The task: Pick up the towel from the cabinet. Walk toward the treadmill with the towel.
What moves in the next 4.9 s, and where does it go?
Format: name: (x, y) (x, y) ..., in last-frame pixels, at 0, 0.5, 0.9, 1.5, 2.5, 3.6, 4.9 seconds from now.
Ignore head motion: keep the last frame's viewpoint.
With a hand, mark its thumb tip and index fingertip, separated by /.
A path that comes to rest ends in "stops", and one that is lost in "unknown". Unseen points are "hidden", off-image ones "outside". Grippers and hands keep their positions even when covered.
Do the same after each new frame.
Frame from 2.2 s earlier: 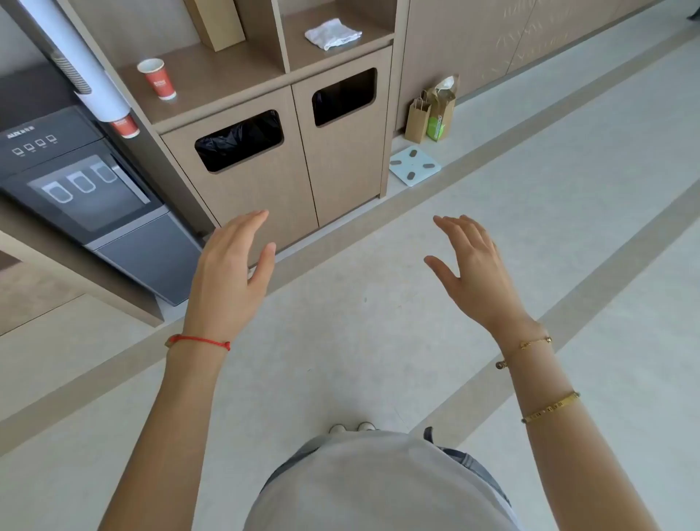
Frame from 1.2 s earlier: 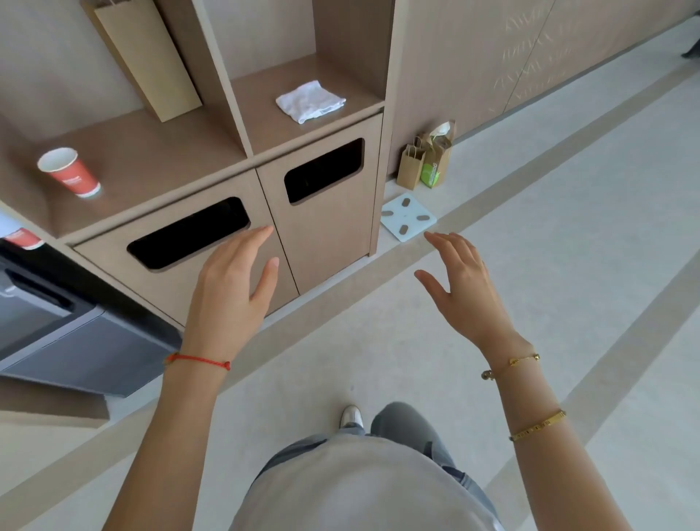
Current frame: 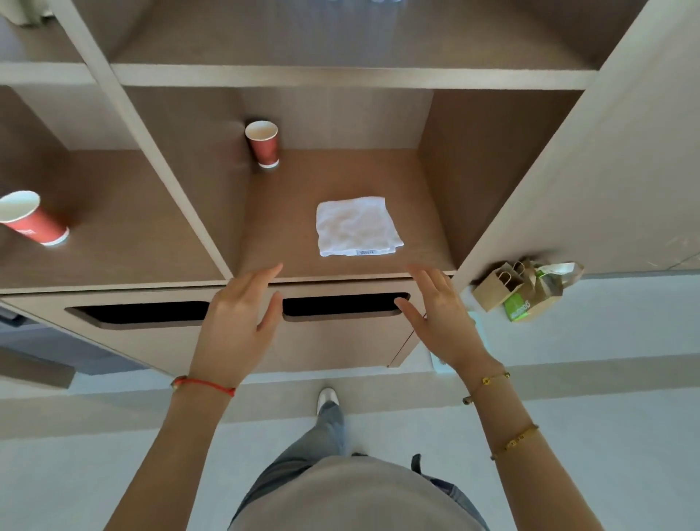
white towel: (357, 227) (357, 227) (351, 226) (367, 239) (434, 477) hidden hidden
left hand: (276, 296)/(278, 269) (287, 244)/(288, 228) (299, 252)/(300, 240) (307, 248)/(308, 234) (361, 395)/(381, 379) unknown
right hand: (399, 299)/(406, 268) (353, 225)/(363, 194) (346, 234)/(359, 199) (374, 243)/(379, 229) (427, 501)/(467, 496) unknown

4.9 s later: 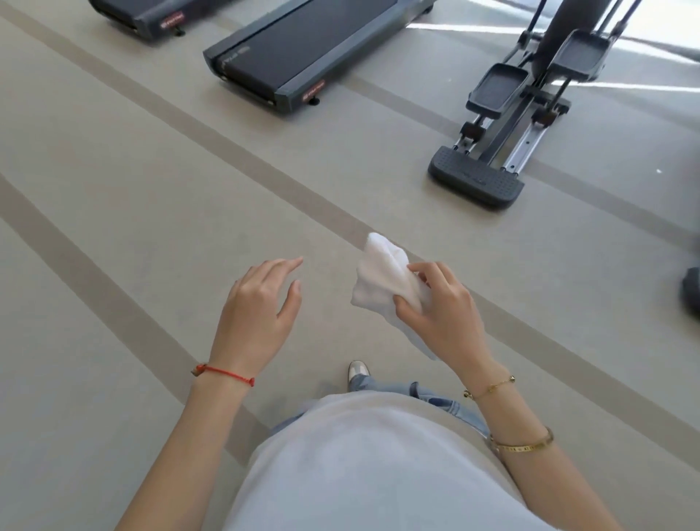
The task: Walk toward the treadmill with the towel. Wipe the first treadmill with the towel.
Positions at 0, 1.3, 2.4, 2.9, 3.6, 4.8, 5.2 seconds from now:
white towel: (388, 285) outside outside outside outside outside outside
left hand: (292, 285)/(295, 263) outside outside outside outside outside outside
right hand: (399, 298)/(410, 275) outside outside outside outside outside outside

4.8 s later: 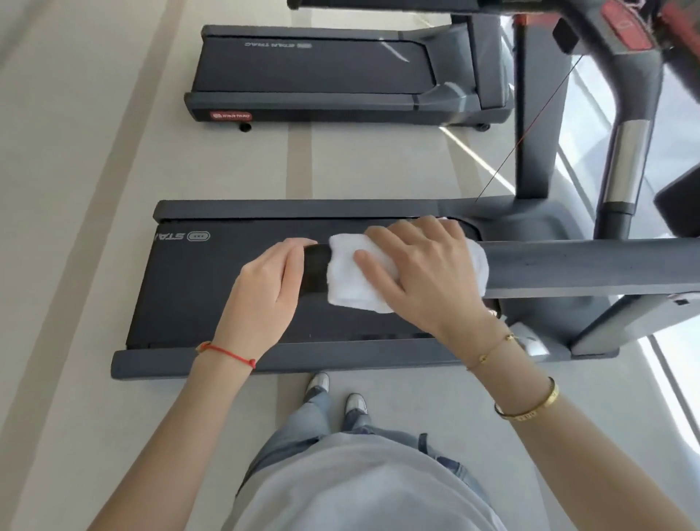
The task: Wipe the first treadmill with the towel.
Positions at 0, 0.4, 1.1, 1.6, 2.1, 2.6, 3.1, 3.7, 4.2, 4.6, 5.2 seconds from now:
white towel: (388, 270) (414, 268) (356, 271) (414, 271) (499, 271) (537, 270) (411, 268) (354, 272) (356, 270) (355, 271) (413, 269)
left hand: (291, 248)/(315, 247) (287, 254)/(304, 245) (289, 263)/(304, 244) (343, 251)/(351, 242) (425, 242)/(421, 255) (443, 240)/(438, 250) (345, 255)/(345, 241) (281, 267)/(298, 249) (284, 270)/(299, 249) (289, 268)/(302, 248) (354, 249)/(363, 247)
right hand: (368, 243)/(381, 242) (406, 234)/(415, 245) (345, 248)/(357, 239) (416, 253)/(419, 234) (499, 254)/(494, 237) (542, 260)/(535, 235) (394, 278)/(402, 238) (339, 259)/(355, 241) (349, 252)/(359, 241) (345, 254)/(356, 239) (415, 250)/(419, 236)

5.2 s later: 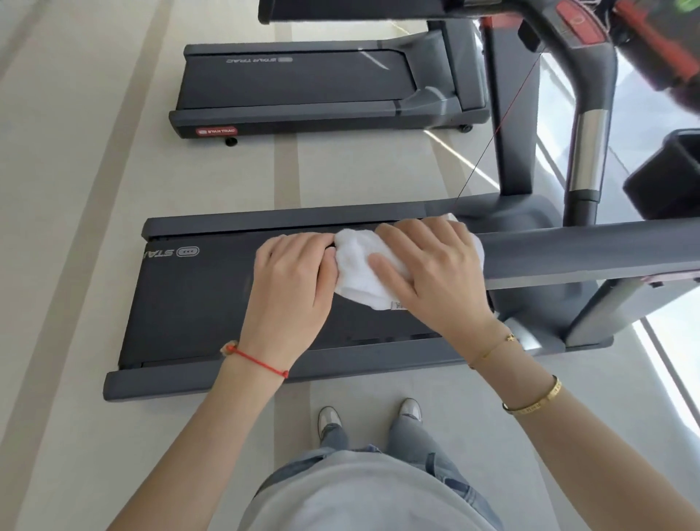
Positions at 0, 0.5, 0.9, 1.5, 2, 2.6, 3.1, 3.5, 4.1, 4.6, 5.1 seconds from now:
white towel: (383, 266) (590, 251) (676, 234) (670, 244) (656, 247) (633, 250) (492, 257) (390, 264) (360, 265) (391, 257) (374, 256)
left hand: (320, 249)/(332, 247) (502, 238)/(489, 238) (605, 227)/(584, 232) (622, 231)/(606, 230) (620, 234)/(605, 231) (563, 236)/(550, 234) (417, 240)/(415, 243) (294, 252)/(302, 245) (263, 261)/(279, 246) stops
right hand: (382, 247)/(387, 233) (606, 227)/(587, 219) (696, 206)/(696, 230) (691, 218)/(665, 226) (670, 224)/(644, 226) (633, 250)/(615, 218) (493, 240)/(476, 230) (384, 244)/(388, 236) (355, 240)/(363, 241) (399, 231)/(415, 247) (381, 229)/(399, 249)

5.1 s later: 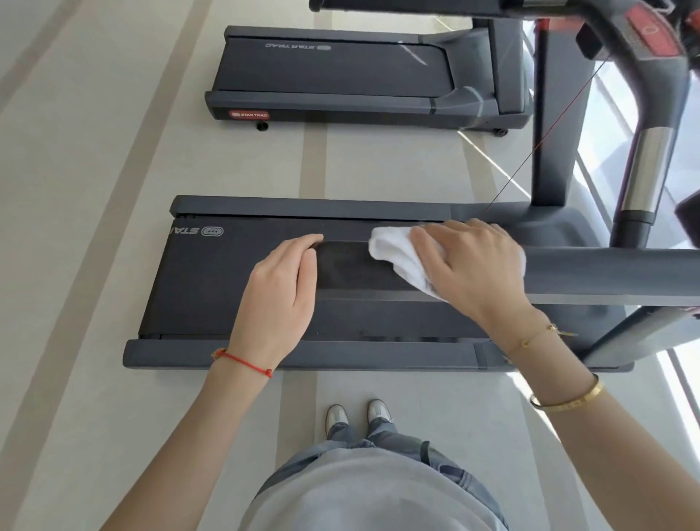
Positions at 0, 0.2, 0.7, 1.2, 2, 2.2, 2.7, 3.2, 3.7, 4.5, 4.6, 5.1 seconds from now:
white towel: (413, 258) (378, 267) (535, 270) outside outside outside outside (674, 278) (499, 274) (419, 270) (448, 266) (488, 271)
left hand: (304, 251)/(320, 237) (319, 252)/(333, 238) (481, 256)/(474, 247) (693, 260)/(673, 256) outside/(691, 257) (694, 249)/(684, 245) (645, 255)/(632, 260) (589, 250)/(575, 258) (455, 250)/(447, 254) (330, 250)/(342, 239) (332, 249)/(342, 239) (420, 252)/(419, 246)
right hand: (424, 232)/(439, 254) (377, 244)/(386, 243) (552, 247)/(543, 240) outside outside outside outside (685, 262)/(666, 248) (496, 257)/(491, 239) (423, 249)/(430, 241) (463, 237)/(469, 251) (489, 258)/(493, 240)

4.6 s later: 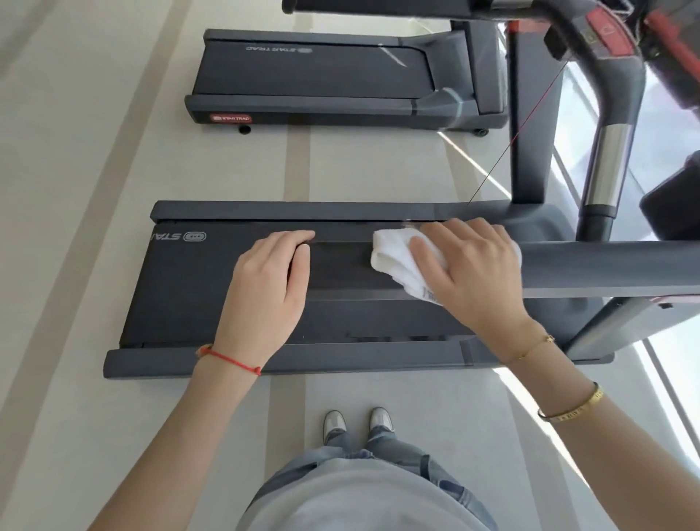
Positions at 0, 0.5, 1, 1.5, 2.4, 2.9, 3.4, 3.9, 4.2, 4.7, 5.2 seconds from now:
white towel: (416, 262) (455, 266) (638, 264) outside (675, 170) outside outside outside outside outside outside
left hand: (298, 248)/(310, 238) (386, 248)/(387, 243) (587, 245)/(576, 245) outside/(695, 212) outside/(691, 182) outside/(692, 155) outside/(698, 158) stops
right hand: (428, 233)/(437, 247) (455, 253)/(460, 235) (648, 251)/(633, 237) outside (693, 164)/(673, 150) outside outside outside outside outside outside

